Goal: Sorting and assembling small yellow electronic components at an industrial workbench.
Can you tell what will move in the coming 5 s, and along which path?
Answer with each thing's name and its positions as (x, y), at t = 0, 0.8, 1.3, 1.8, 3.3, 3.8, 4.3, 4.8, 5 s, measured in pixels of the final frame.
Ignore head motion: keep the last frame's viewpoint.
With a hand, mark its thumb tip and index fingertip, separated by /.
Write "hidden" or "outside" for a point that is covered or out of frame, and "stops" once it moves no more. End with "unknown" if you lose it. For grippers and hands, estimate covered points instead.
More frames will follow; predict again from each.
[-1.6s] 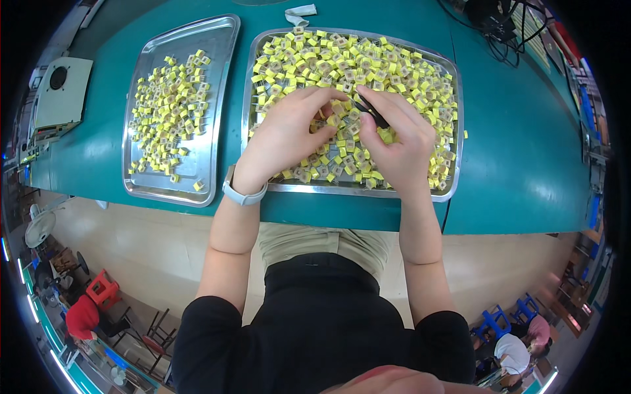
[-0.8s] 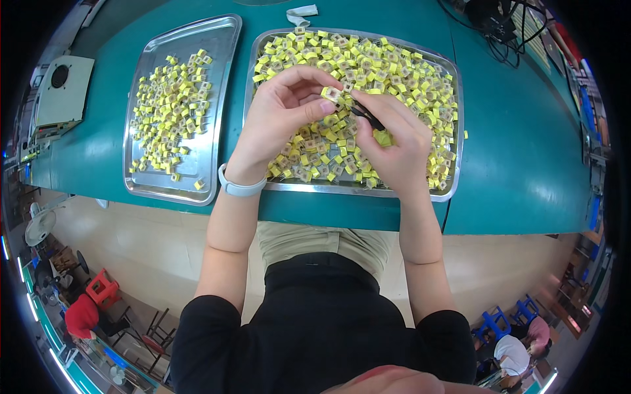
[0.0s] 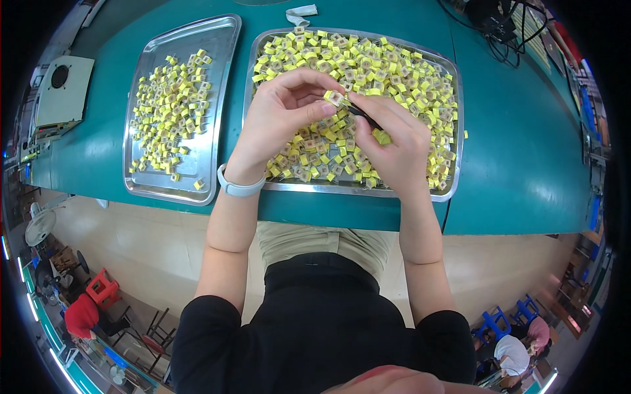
small yellow component: (333, 98) (337, 102) (312, 92) hidden hidden hidden hidden hidden hidden
small yellow component: hidden hidden hidden hidden (345, 109) (345, 108) (314, 87) (321, 97) (324, 97)
left hand: (335, 109)/(337, 87) (328, 89)/(349, 90) (316, 83)/(328, 87) (326, 115)/(330, 101) (341, 112)/(356, 106) (343, 109)/(346, 102) (297, 83)/(316, 76) (309, 97)/(323, 89) (315, 97)/(332, 78)
right hand: (360, 118)/(352, 96) (357, 121)/(351, 98) (369, 116)/(363, 87) (369, 115)/(363, 86) (364, 121)/(360, 93) stops

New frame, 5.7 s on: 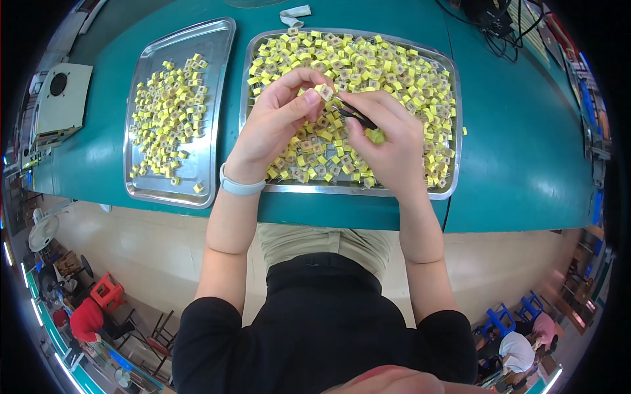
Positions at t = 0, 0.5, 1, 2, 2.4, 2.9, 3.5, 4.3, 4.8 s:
black thread snips: (359, 116) (356, 118) (391, 124) (387, 129) (383, 128) (385, 129) (397, 118) (366, 118) (368, 118)
small yellow component: (324, 93) (324, 95) (333, 98) (351, 107) (347, 106) (351, 109) (328, 104) (330, 93) (337, 102)
left hand: (315, 91)/(324, 83) (316, 93)/(325, 83) (316, 86)/(342, 92) (346, 107)/(350, 106) (342, 106)/(343, 102) (345, 105)/(350, 107) (313, 96)/(342, 103) (328, 101)/(330, 82) (336, 113)/(335, 91)
right hand: (353, 123)/(344, 96) (352, 125)/(343, 99) (357, 117)/(361, 102) (360, 117)/(362, 111) (356, 118)/(362, 113) (345, 123)/(364, 108) (357, 111)/(371, 98) (340, 122)/(357, 107) (343, 122)/(358, 111)

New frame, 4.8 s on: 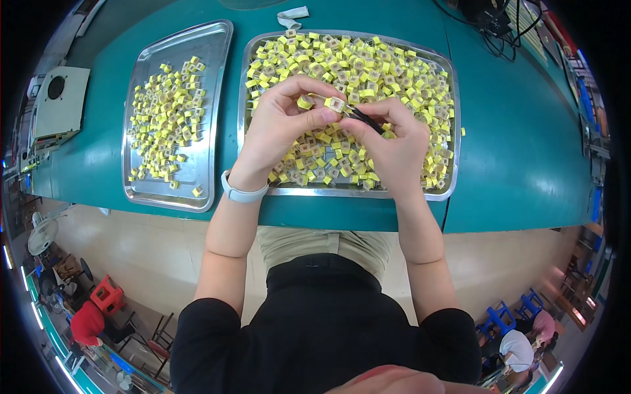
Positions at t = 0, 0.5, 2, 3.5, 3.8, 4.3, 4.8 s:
small yellow component: (335, 104) (334, 104) (326, 113) (338, 103) (339, 104) (319, 108) (324, 117)
left hand: (334, 116)/(332, 93) (335, 115)/(334, 97) (318, 93)/(329, 107) (326, 99)/(336, 96) (328, 100)/(339, 98) (314, 91)/(327, 102) (320, 94)/(331, 113)

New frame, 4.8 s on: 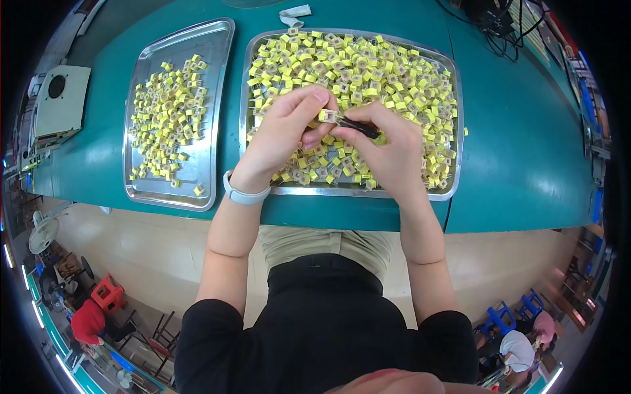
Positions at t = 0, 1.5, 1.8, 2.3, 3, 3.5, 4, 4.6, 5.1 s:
black thread snips: (359, 126) (374, 116) (373, 116) (365, 122) (366, 121) (366, 119) (368, 121) (366, 120) (362, 122)
small yellow component: hidden hidden hidden (343, 106) (343, 109) (332, 98) (341, 107) (340, 107) (331, 112)
left hand: (323, 92)/(334, 112) (334, 145)/(319, 134) (331, 141)/(325, 130) (333, 108)/(342, 98) (336, 113)/(344, 101) (328, 107)/(335, 93) (334, 115)/(341, 100) (335, 112)/(345, 100) (321, 97)/(337, 108)
right hand: (337, 134)/(350, 118) (349, 118)/(366, 106) (347, 118)/(365, 106) (342, 128)/(357, 112) (344, 126)/(358, 110) (342, 124)/(355, 107) (344, 123)/(357, 110) (343, 125)/(356, 111) (338, 130)/(353, 109)

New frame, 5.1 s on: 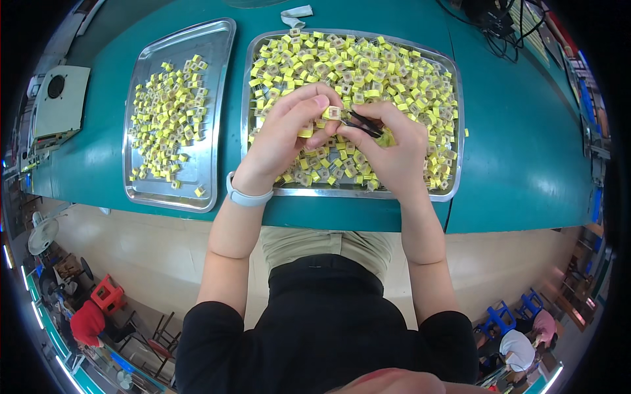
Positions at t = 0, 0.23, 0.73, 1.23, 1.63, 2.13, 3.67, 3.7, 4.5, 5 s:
black thread snips: (364, 123) (362, 125) (389, 108) (392, 105) (393, 103) (380, 110) (372, 119) (371, 119) (367, 123) (368, 122)
small yellow component: (333, 113) (334, 116) (315, 110) hidden hidden hidden hidden hidden hidden hidden
small yellow component: hidden hidden hidden hidden hidden (351, 109) (343, 103) (340, 102) (335, 113) (335, 113)
left hand: (323, 98)/(339, 109) (326, 102)/(340, 113) (299, 75)/(340, 104) (349, 141)/(340, 130) (353, 136)/(348, 124) (347, 117)/(351, 111) (333, 101)/(345, 94) (330, 99)/(342, 93) (327, 92)/(343, 110) (326, 91)/(344, 111)
right hand: (340, 131)/(355, 110) (339, 133)/(352, 110) (366, 113)/(383, 100) unknown

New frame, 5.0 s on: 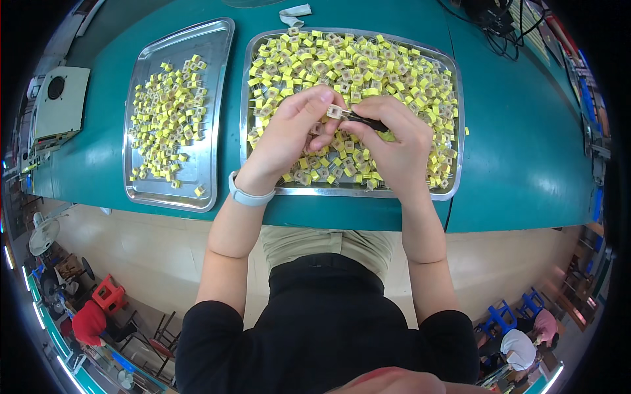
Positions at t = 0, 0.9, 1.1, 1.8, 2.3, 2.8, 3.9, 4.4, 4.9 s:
black thread snips: (368, 121) (383, 109) (380, 110) (376, 109) (380, 113) (368, 122) (366, 125) (361, 125) (353, 131)
small yellow component: hidden hidden hidden (356, 125) (357, 128) (335, 111) (340, 114) (323, 115) (323, 123)
left hand: (326, 89)/(344, 110) (336, 146)/(330, 140) (338, 139)/(330, 137) (339, 104)/(350, 116) (339, 106)/(363, 114) (323, 91)/(337, 104) (345, 107)/(334, 103) (313, 80)/(333, 106) (323, 85)/(331, 114)
right hand: (346, 124)/(359, 111) (362, 111)/(376, 97) (360, 113)/(375, 97) (359, 114)/(371, 99) (358, 113)/(374, 99) (349, 121)/(364, 107) (343, 128)/(355, 113) (337, 134)/(352, 111) (335, 142)/(345, 120)

